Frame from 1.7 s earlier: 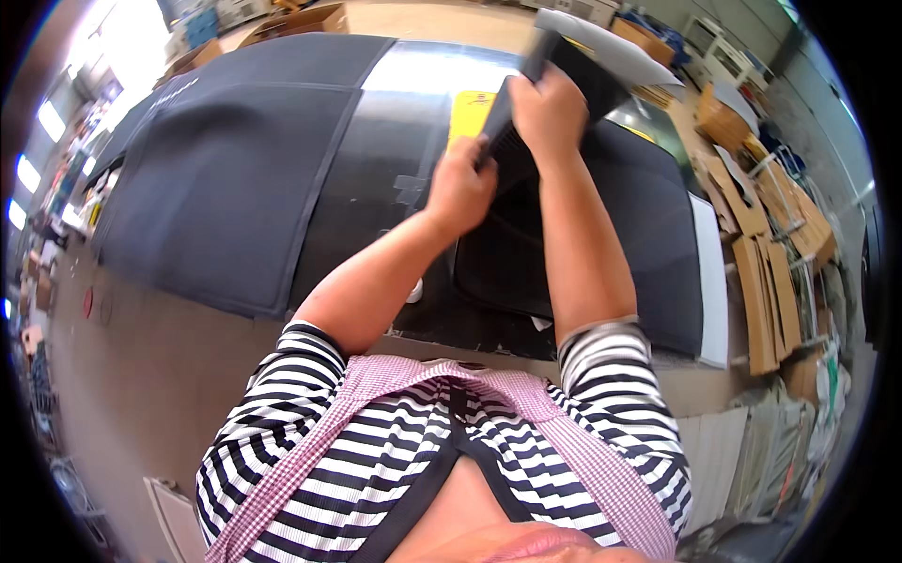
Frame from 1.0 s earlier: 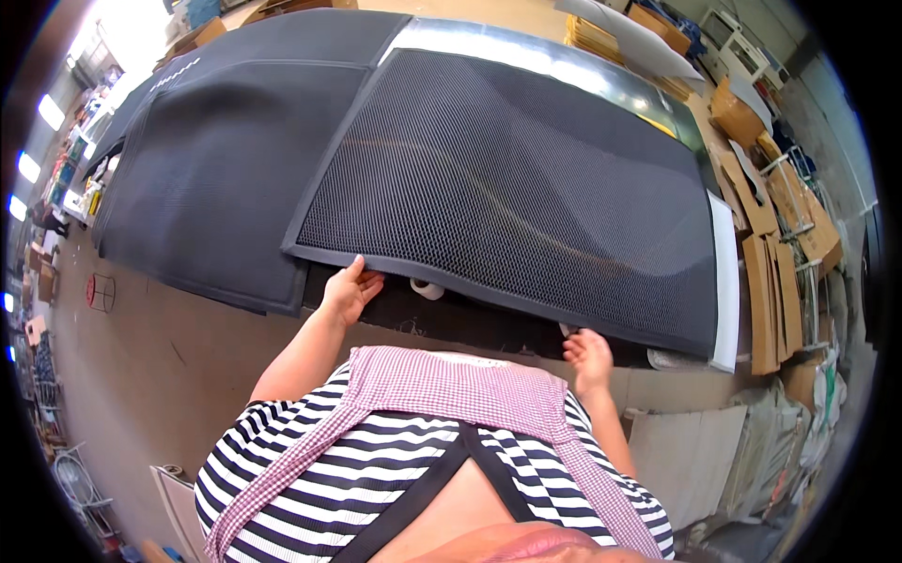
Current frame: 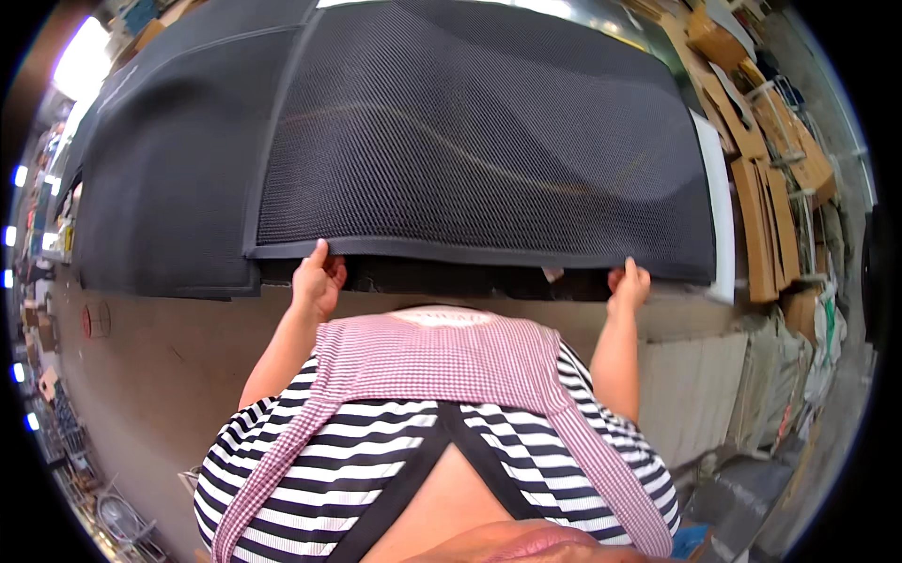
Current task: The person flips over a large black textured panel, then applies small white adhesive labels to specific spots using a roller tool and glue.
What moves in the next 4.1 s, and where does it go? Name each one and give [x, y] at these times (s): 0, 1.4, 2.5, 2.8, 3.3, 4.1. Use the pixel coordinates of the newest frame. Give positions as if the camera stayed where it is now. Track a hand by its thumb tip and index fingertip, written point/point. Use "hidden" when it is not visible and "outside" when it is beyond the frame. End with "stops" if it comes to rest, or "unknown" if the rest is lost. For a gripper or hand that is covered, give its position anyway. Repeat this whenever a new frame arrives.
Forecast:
large black textured panel: [479, 141] outside [196, 177] [190, 173] [191, 177] [206, 163]
left hand: [321, 240]/[325, 250] [147, 235]/[169, 224] [110, 275]/[112, 281] [110, 271]/[112, 278] [113, 276]/[116, 282] [106, 286]/[109, 295]
right hand: [632, 257]/[628, 264] [53, 164]/[61, 143] [252, 212]/[267, 221] [212, 149]/[235, 146] [307, 260]/[320, 255] [319, 301]/[327, 301]

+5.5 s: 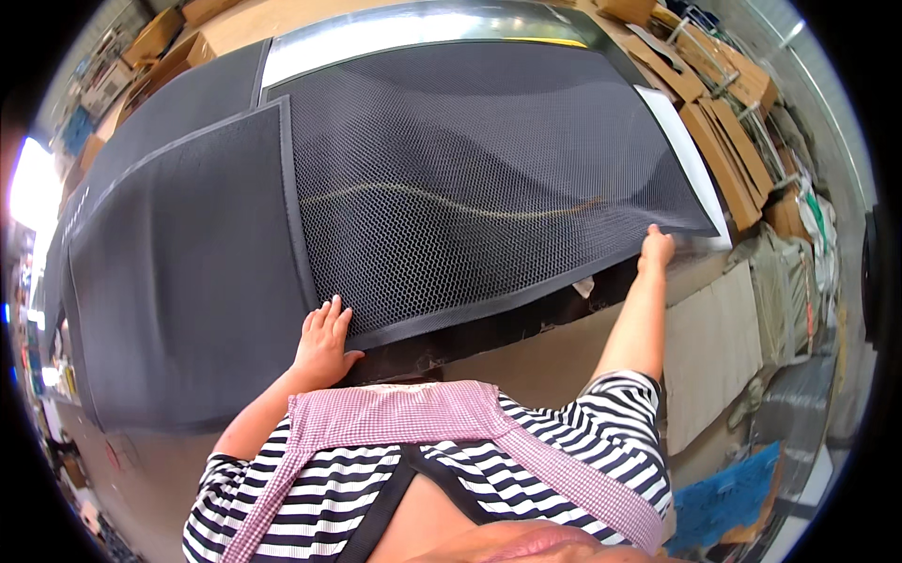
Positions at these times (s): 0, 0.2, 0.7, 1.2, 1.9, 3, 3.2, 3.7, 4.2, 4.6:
large black textured panel: [472, 197] [479, 182] [507, 198] [484, 214] [504, 236] [164, 301] [160, 288] [142, 315] [154, 320] [158, 314]
left hand: [355, 352]/[347, 310] [359, 346]/[366, 325] [406, 361]/[417, 336] [409, 357]/[416, 337] [417, 382]/[429, 352] [124, 391]/[129, 401] [119, 388]/[120, 390] [110, 403]/[117, 393] [133, 415]/[134, 417] [134, 419]/[136, 424]
right hand: [651, 223]/[657, 233] [699, 196]/[700, 199] [657, 255]/[665, 262] [660, 248]/[668, 257] [720, 172]/[727, 182] [274, 394]/[270, 399] [270, 363]/[285, 365] [271, 332]/[276, 347] [317, 353]/[327, 349] [357, 351]/[356, 339]

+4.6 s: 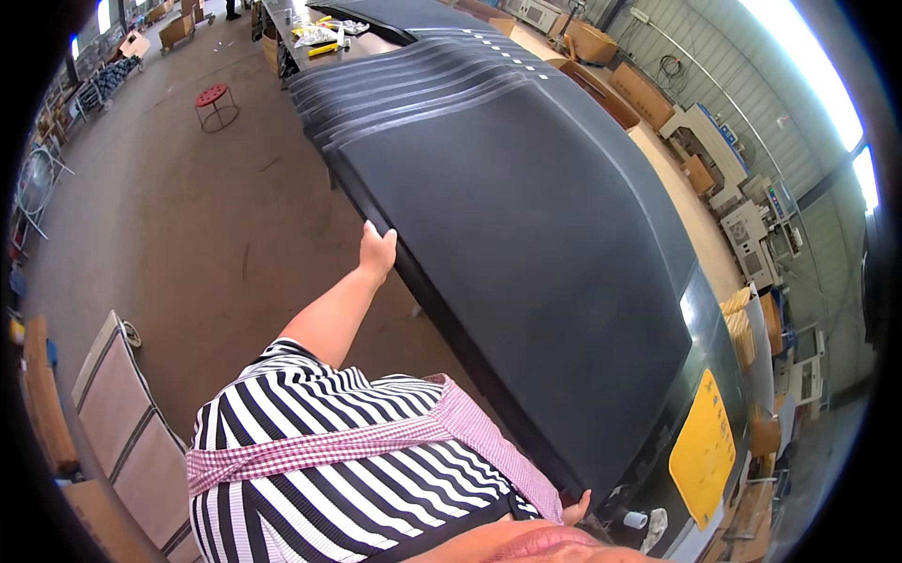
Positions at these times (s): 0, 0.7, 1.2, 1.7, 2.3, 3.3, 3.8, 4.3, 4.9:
large black textured panel: [528, 267] [525, 263] [524, 264] [331, 18] stops
left hand: [394, 231]/[371, 221] [395, 245]/[381, 230] [395, 244]/[376, 231] [370, 372]/[370, 364] [223, 360]/[216, 356] [201, 248]/[196, 250] [172, 224]/[169, 232] [227, 122]/[229, 119] [249, 81]/[255, 78]
right hand: [590, 491]/[584, 481] [594, 492]/[588, 487] [587, 494]/[572, 489] [455, 403]/[452, 407] [302, 277]/[302, 283] [319, 84]/[323, 75] [321, 100]/[342, 87] [331, 107]/[349, 95] [319, 97]/[338, 88]

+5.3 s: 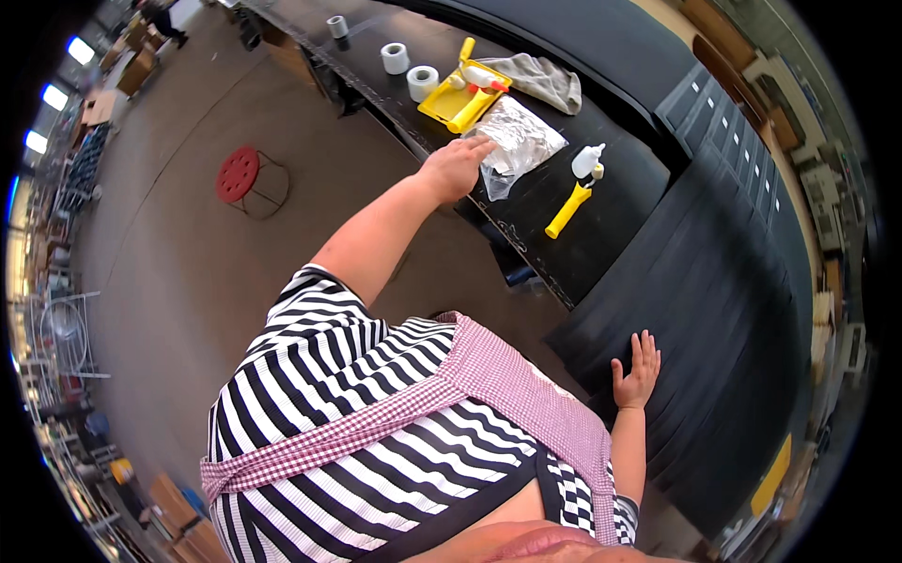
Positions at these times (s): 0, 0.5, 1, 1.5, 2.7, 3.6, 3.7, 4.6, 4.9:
bunch of small white labels: hidden hidden hidden [478, 148] [558, 254] [576, 284] [579, 280] [584, 268] [591, 264]
left hand: [476, 159]/[491, 148] [489, 149]/[494, 148] [481, 153]/[490, 152] [480, 161]/[474, 158] [555, 248]/[559, 239] [567, 267]/[576, 268] [571, 262]/[580, 263] [584, 266]/[588, 247] [592, 269]/[596, 247]
right hand: [616, 358]/[636, 335] [619, 354]/[639, 336] [618, 355]/[639, 337] [618, 357]/[639, 338] [585, 222]/[583, 207] [610, 257]/[594, 243] [613, 265]/[597, 240] [633, 272]/[623, 247] [599, 268]/[599, 264]

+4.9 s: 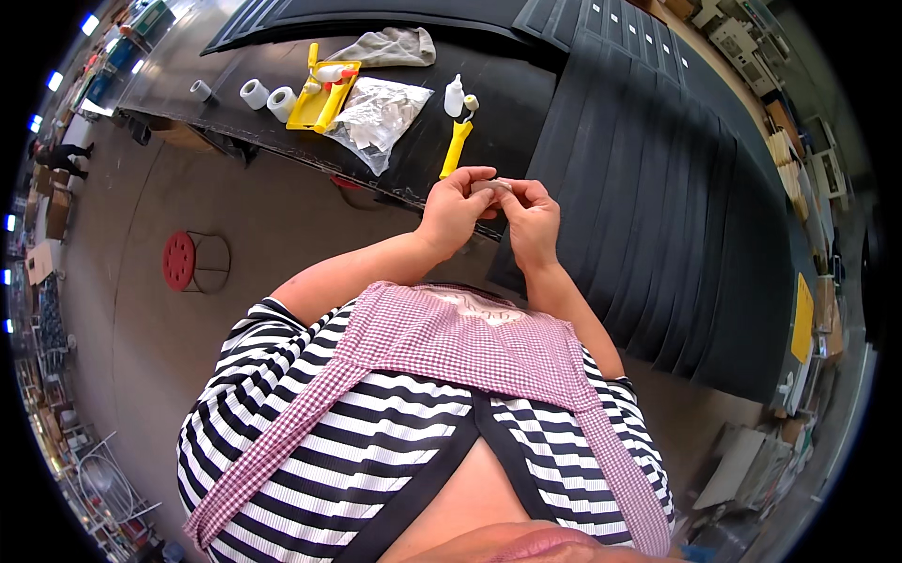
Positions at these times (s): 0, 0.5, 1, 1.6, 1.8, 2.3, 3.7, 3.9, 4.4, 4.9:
bunch of small white labels: [492, 187] [505, 204] [499, 213] [495, 210] [482, 214] [420, 229] [477, 165] [461, 165] [623, 286] [627, 325]
small yellow-handled roller: [458, 142] [458, 142] [458, 142] [458, 142] [458, 142] [458, 142] [477, 135] [462, 133] [648, 267] [650, 306]
white glue bottle: [454, 97] [454, 97] [454, 97] [454, 97] [454, 97] [454, 97] [678, 359] [725, 367] [752, 357] [756, 341]
left hand: [493, 191]/[491, 169] [492, 216]/[504, 189] [492, 211]/[501, 193] [488, 211]/[488, 201] [484, 223]/[489, 225] [420, 238]/[425, 247] [469, 165]/[468, 163] [460, 169]/[461, 161] [624, 296]/[624, 296] [632, 331]/[632, 330]
right hand: [501, 187]/[500, 183] [515, 197]/[507, 189] [508, 199]/[502, 198] [503, 204]/[503, 202] [492, 212]/[492, 210] [473, 138]/[485, 135] [675, 366]/[675, 355] [727, 372]/[722, 363] [754, 356]/[745, 350] [758, 330]/[746, 329]

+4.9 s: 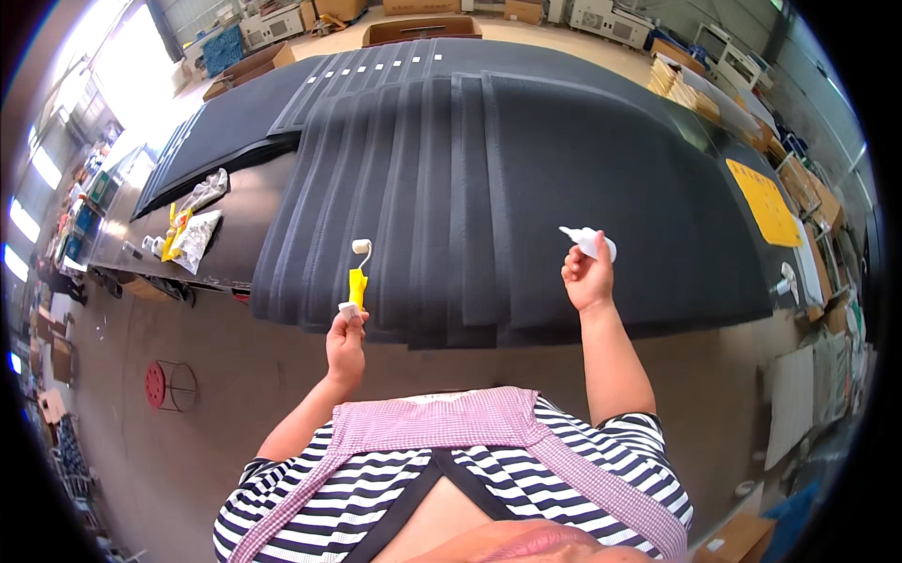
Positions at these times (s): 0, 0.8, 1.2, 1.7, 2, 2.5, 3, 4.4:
bunch of small white labels: [348, 311] [445, 265] stops
small yellow-handled roller: [358, 283] [435, 224] stops
white glue bottle: [591, 243] [533, 152] [532, 156] [530, 155] [530, 155] [533, 158] [536, 158] [541, 161]
left hand: [358, 315]/[366, 316] [444, 268]/[444, 264] stops
right hand: [604, 231]/[584, 243] [522, 149]/[523, 156] [521, 153]/[523, 159] [521, 152]/[523, 159] [521, 152]/[522, 159] [521, 157]/[524, 162] [527, 154]/[525, 161] [533, 159]/[531, 163]

